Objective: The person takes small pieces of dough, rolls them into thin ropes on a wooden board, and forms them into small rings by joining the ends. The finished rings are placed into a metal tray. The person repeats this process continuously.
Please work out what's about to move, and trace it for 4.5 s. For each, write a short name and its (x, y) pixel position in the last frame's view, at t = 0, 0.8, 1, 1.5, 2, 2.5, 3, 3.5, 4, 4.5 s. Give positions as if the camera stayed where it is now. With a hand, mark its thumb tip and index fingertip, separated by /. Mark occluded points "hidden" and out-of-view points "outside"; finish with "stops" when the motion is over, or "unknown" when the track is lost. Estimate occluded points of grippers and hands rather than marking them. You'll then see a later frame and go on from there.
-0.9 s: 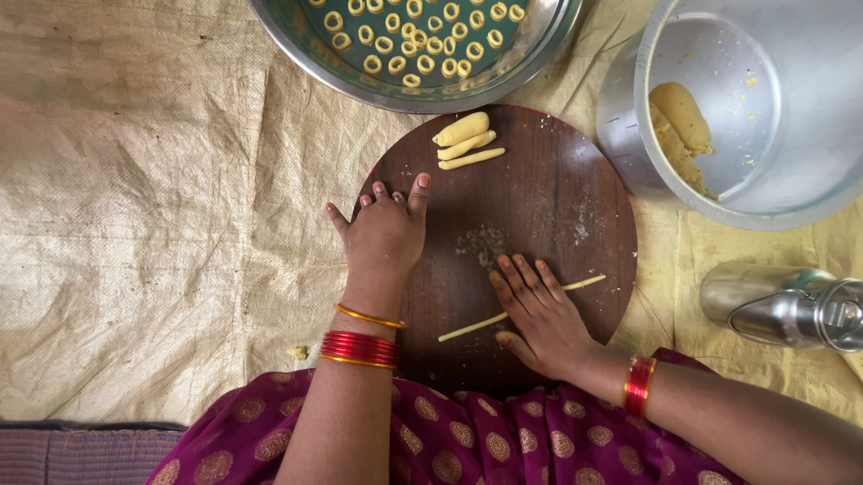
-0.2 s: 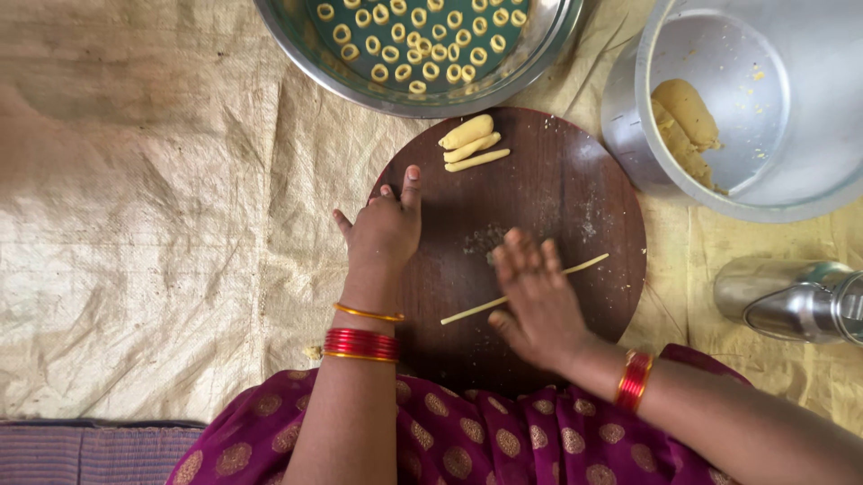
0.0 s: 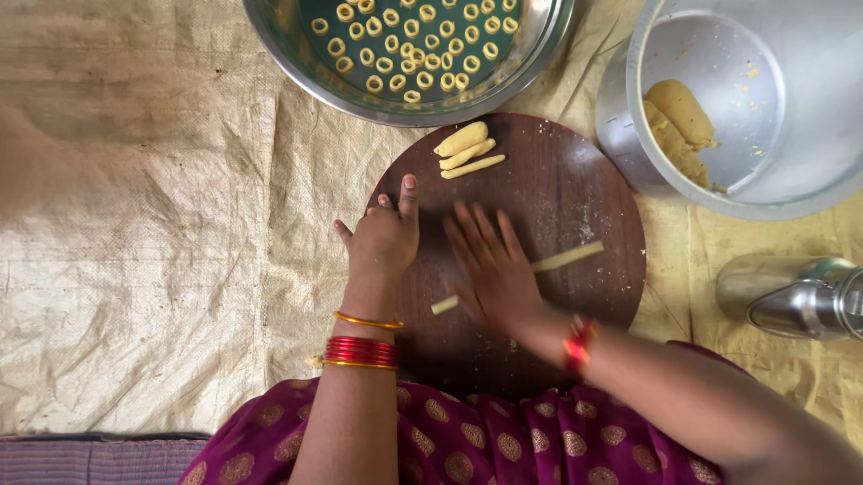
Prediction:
long thin dough rope: (518, 275) (512, 261) (515, 254) (509, 247) (486, 257) (494, 271) (507, 286) (496, 253) (498, 235) (508, 303)
left hand: (409, 181)/(381, 197) (391, 170)/(384, 199) (384, 164)/(366, 181) (382, 166)/(344, 177) (375, 156)/(333, 167) (362, 152)/(321, 173) (362, 159)/(323, 177) (378, 163)/(324, 174) (388, 160)/(326, 170) (421, 183)/(370, 179)
right hand: (450, 281)/(453, 223) (404, 268)/(414, 210) (400, 256)/(416, 194) (395, 228)/(411, 174) (378, 240)/(400, 180) (386, 280)/(402, 221) (428, 334)/(453, 245) (442, 250)/(454, 185) (434, 218)/(456, 149) (558, 283)/(555, 259)

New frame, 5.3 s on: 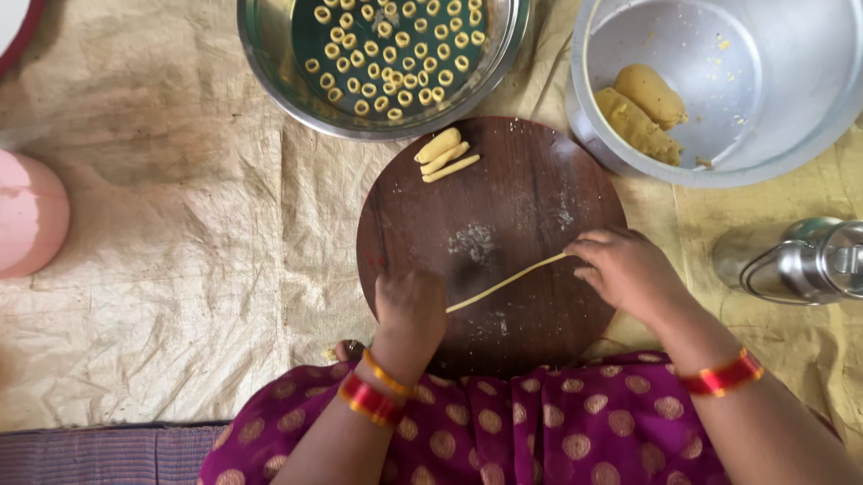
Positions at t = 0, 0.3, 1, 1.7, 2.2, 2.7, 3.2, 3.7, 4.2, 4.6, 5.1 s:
long thin dough rope: (506, 282) (507, 282) (511, 279) (493, 257) (491, 247) (489, 246) (493, 247) (485, 266) (480, 248) (487, 211) (482, 273)
left hand: (428, 304)/(432, 302) (434, 305)/(437, 301) (432, 304)/(432, 298) (407, 260)/(412, 253) (408, 264)/(406, 254) (387, 252)/(394, 251) (400, 247)/(377, 246) (399, 250)/(375, 233) (397, 235)/(366, 249) (390, 222)/(359, 241) (380, 231)/(355, 242)
right hand: (574, 271)/(566, 246) (570, 266)/(568, 248) (575, 261)/(576, 253) (564, 249)/(566, 236) (567, 251)/(563, 239) (587, 243)/(574, 231) (513, 213)/(538, 157) (512, 265)/(522, 204) (503, 251)/(515, 185) (496, 188)/(507, 124) (527, 247)/(538, 182)

